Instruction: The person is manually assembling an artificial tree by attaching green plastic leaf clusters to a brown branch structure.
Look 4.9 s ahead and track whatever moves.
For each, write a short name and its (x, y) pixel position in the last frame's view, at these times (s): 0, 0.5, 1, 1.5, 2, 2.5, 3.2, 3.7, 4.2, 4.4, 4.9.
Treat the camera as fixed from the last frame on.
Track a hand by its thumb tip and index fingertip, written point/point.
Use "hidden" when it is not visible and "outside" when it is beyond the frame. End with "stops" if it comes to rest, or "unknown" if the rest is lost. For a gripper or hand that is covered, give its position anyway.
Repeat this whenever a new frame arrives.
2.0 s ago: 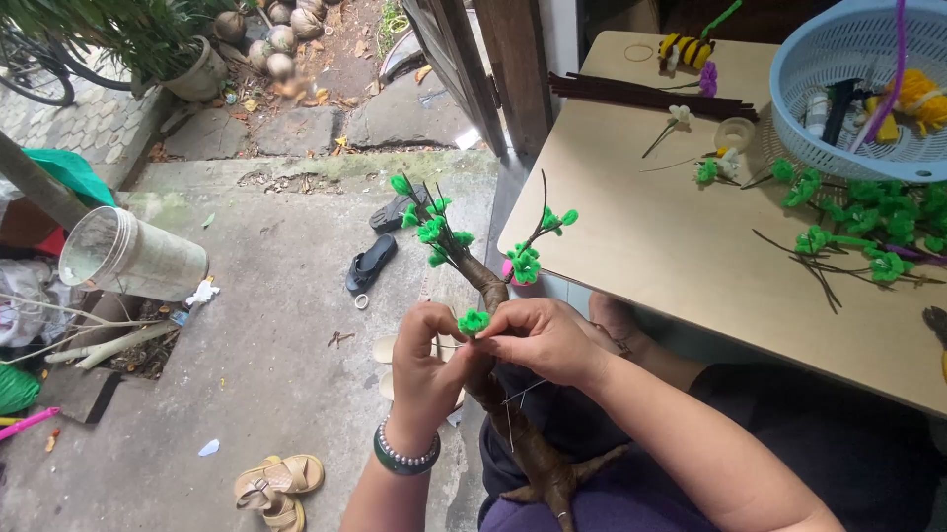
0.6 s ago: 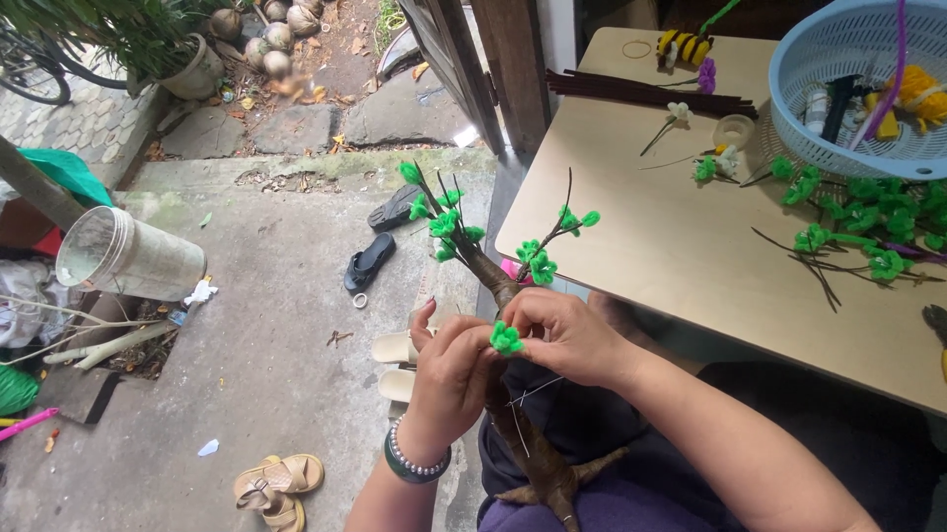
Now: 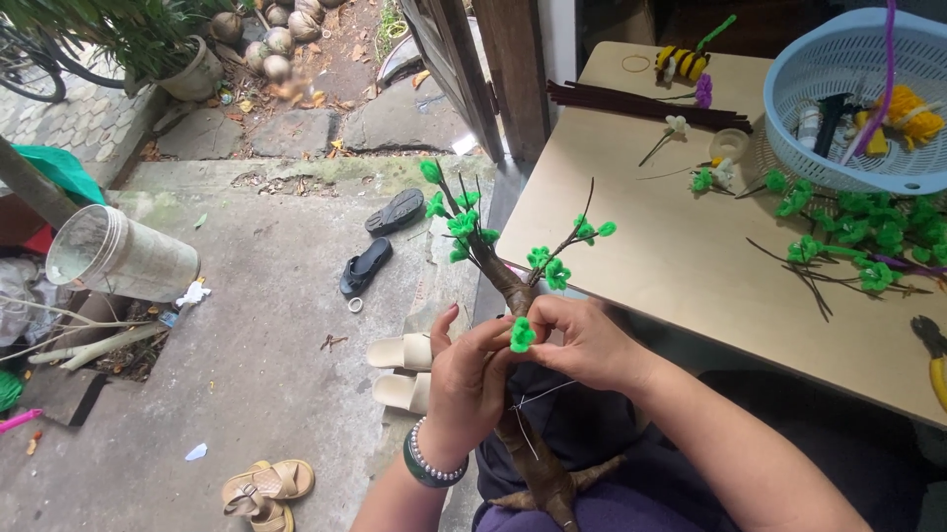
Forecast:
artificial tree with brown trunk and green clusters: (511, 392) (511, 390) (517, 386) (514, 382) (515, 382) (517, 378) (522, 362) (519, 353) (546, 321) (548, 307) (522, 291)
left hand: (509, 346)/(508, 328) (512, 346)/(502, 319) (530, 349)/(507, 327) (533, 347)/(511, 324) (533, 345)/(515, 323) (528, 342)/(515, 322) (525, 351)/(515, 345) (505, 382)/(503, 357) (548, 334)/(527, 327) (553, 318)/(536, 312) (522, 295)/(508, 287)
right hand: (518, 351)/(537, 346) (535, 354)/(521, 318) (528, 356)/(530, 351) (533, 354)/(549, 347) (535, 344)/(533, 343) (538, 337)/(525, 337) (547, 347)/(541, 339) (606, 374)/(608, 357) (672, 317)/(660, 348) (660, 348)/(652, 278) (874, 303)/(871, 289)

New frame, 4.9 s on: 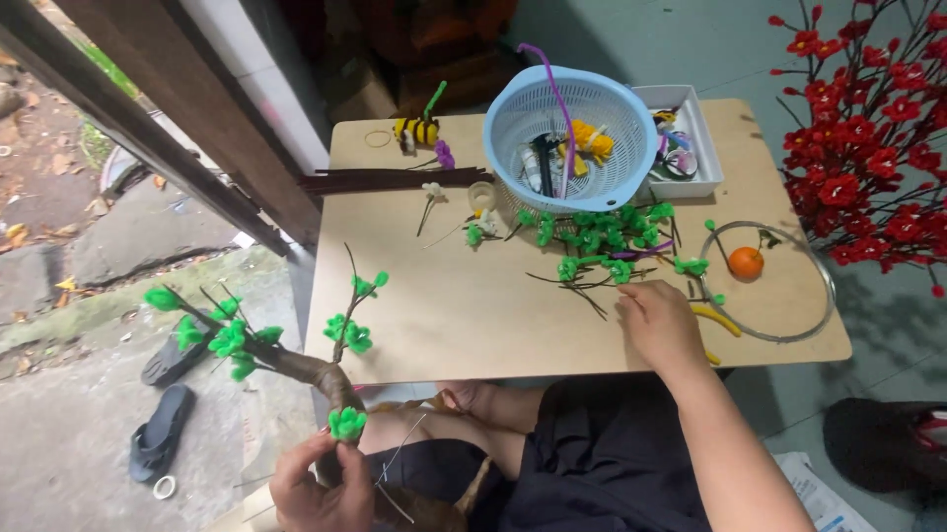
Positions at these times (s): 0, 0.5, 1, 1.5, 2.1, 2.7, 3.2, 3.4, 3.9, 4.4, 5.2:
artificial tree with brown trunk and green clusters: (337, 436) (354, 409) (359, 418) (358, 429) (358, 428) (363, 419) (358, 414) (362, 417) (349, 424) stops
small green flower sprig: (568, 269) (568, 269) (568, 269) (568, 269) (568, 269) (568, 269) (568, 269) (568, 269) (563, 265) (373, 389) (388, 370)
thin brown twig: hidden (568, 287) (459, 354) (413, 393) (415, 395) hidden hidden hidden (412, 395) (409, 389) (405, 381)
left hand: (340, 439)/(318, 443) (363, 414)/(352, 409) (367, 422)/(347, 399) (363, 428)/(354, 402) (360, 444)/(358, 393) (371, 425)/(354, 390) (360, 420)/(364, 421) (365, 409)/(362, 420) (354, 421)/(341, 426) (356, 424)/(360, 430) (357, 421)/(344, 412)
right hand: (625, 298)/(620, 285) (572, 281)/(573, 288) (483, 345)/(497, 333) (419, 405)/(429, 394) (420, 403)/(427, 387) (414, 430)/(415, 381) (639, 268)/(619, 256) (584, 271)/(584, 263) (572, 261)/(572, 245) (376, 385)/(378, 393) (404, 364)/(390, 373)

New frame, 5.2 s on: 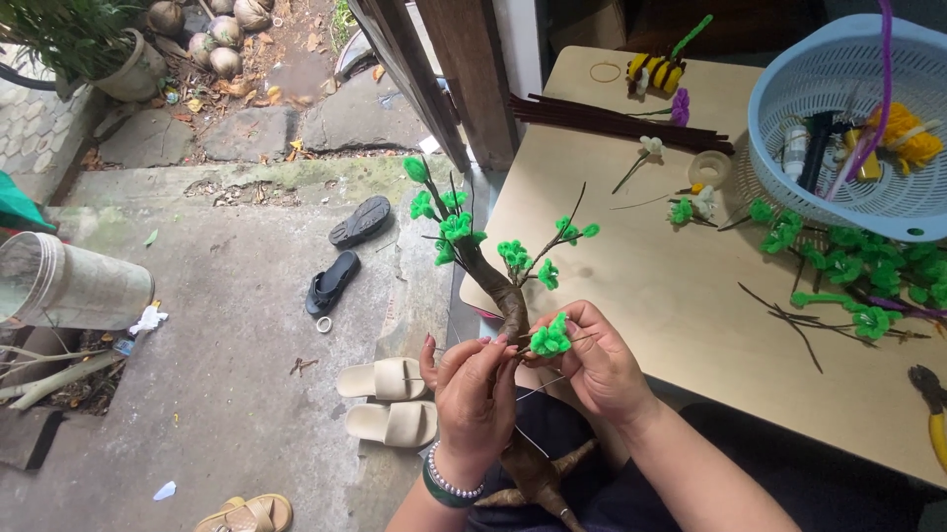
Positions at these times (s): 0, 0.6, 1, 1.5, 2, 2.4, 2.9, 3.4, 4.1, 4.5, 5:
artificial tree with brown trunk and green clusters: (506, 355) (509, 360) (504, 356) (505, 358) (506, 360) (507, 361) (507, 361) (506, 360) (466, 386) (452, 381) (456, 393)
small green flower sprig: (558, 324) (669, 275) stops
thin brown twig: (570, 341) (576, 348) (572, 347) (573, 348) (574, 350) (571, 367) (572, 341) hidden hidden hidden hidden
left hand: (510, 357)/(505, 346) (512, 357)/(512, 358) (507, 358)/(506, 359) (511, 357)/(519, 358) (511, 357)/(511, 349) (513, 356)/(514, 355) (513, 357)/(516, 353) (514, 367)/(523, 358) (403, 413)/(391, 405) (461, 442)/(457, 426) (470, 391)/(459, 375)
right hand: (570, 323)/(551, 325) (674, 283)/(700, 253) (525, 366)/(523, 349) (528, 362)/(523, 357) (525, 356)/(518, 353) (524, 382)/(526, 355) (530, 358)/(521, 345) (541, 359)/(521, 355) (501, 369)/(485, 372) (459, 372)/(452, 377) (479, 374)/(464, 369)

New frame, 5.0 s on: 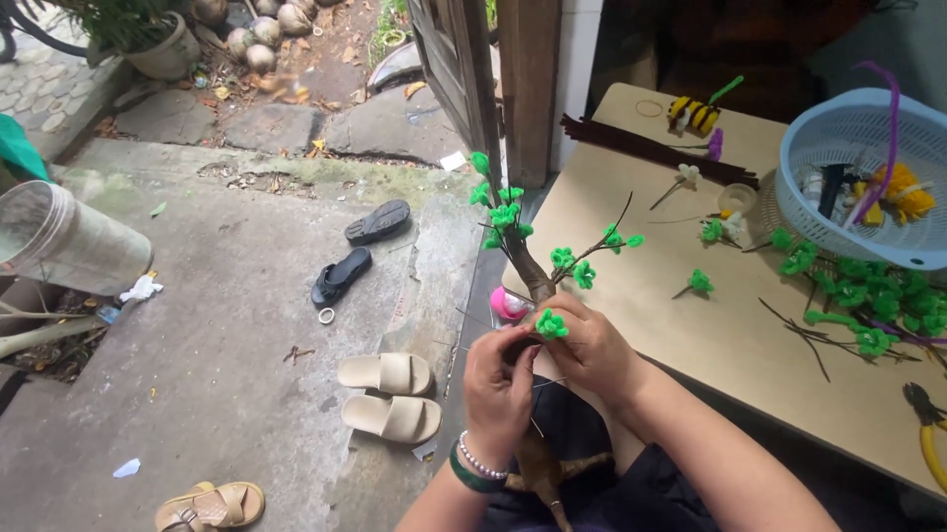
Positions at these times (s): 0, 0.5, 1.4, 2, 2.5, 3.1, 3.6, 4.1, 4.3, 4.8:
artificial tree with brown trunk and green clusters: (518, 347) (512, 346) (556, 273) (578, 301) (628, 219) (546, 328) (567, 417) (566, 431) (556, 428) (565, 433)
left hand: (530, 348)/(524, 330) (489, 392)/(512, 406) (525, 338)/(562, 320) (596, 354)/(624, 299) (678, 241)/(662, 212) (464, 295)/(492, 283) (504, 418)/(514, 423) (594, 408)/(585, 384) (588, 392)/(589, 380) (604, 417)/(603, 391)
right hand: (542, 332)/(528, 326) (546, 319)/(535, 319) (634, 214)/(630, 226) (624, 228)/(626, 246) (630, 238)/(629, 242) (617, 321)/(613, 325) (602, 387)/(613, 396) (601, 394)/(615, 402) (589, 391)/(608, 402) (598, 396)/(594, 397)

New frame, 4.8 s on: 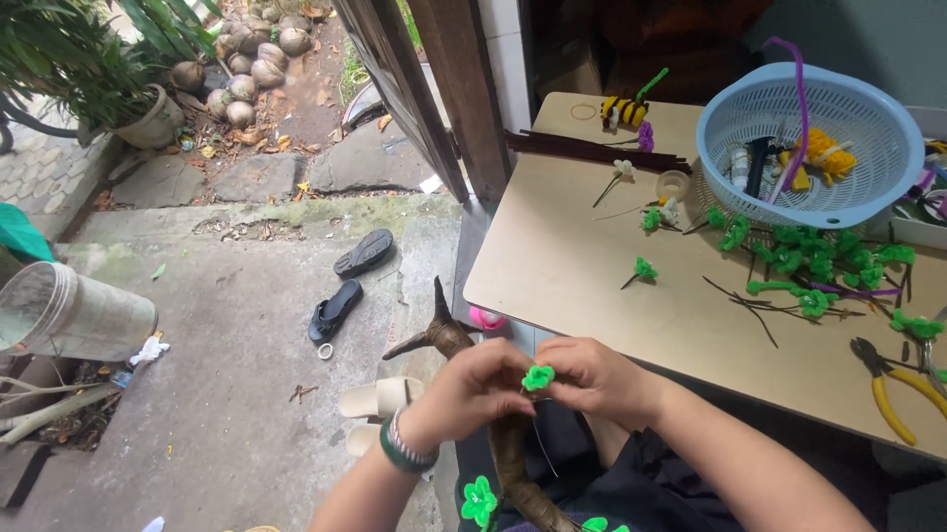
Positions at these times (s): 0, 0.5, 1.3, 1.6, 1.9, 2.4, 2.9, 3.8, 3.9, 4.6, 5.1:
artificial tree with brown trunk and green clusters: (507, 426) (495, 435) (495, 433) (491, 428) stops
left hand: (538, 405)/(534, 382) (517, 389)/(496, 401) (512, 409)/(508, 398) (493, 397)/(499, 394) (500, 405)/(505, 411) (503, 397)/(481, 408) (491, 413)/(500, 398) (496, 396)/(491, 393) (500, 402)/(497, 402) (489, 407)/(499, 418) (497, 400)/(474, 408)
right hand: (536, 387)/(534, 388) (517, 402)/(513, 402) (510, 403)/(505, 407) (501, 399)/(498, 406) (505, 411)/(507, 416) (494, 409)/(497, 410) (500, 408)/(497, 412) (501, 400)/(494, 402) (500, 398)/(496, 404) (502, 406)/(493, 415) (493, 397)/(489, 405)

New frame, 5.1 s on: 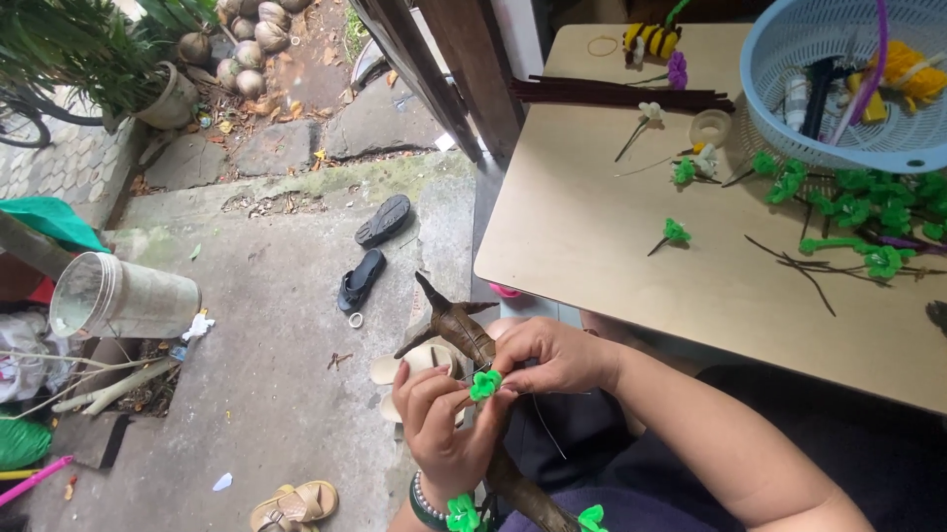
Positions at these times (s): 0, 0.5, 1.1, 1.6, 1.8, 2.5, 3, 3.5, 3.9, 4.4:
left hand: (504, 391)/(479, 401) (486, 387)/(496, 380) (501, 367)/(483, 383) (490, 395)/(511, 377) (517, 399)/(483, 378) (502, 390)/(514, 385) (505, 376)/(502, 377) (504, 380)/(494, 372) (515, 380)/(514, 375) (516, 384)/(516, 389)
right hand: (499, 389)/(496, 395) (501, 389)/(500, 391) (498, 378)/(505, 384) (506, 392)/(515, 396) (505, 391)/(508, 392) (502, 385)/(511, 388) (507, 381)/(504, 381) (509, 380)/(517, 376) (539, 391)/(545, 386) (558, 385)/(572, 384)

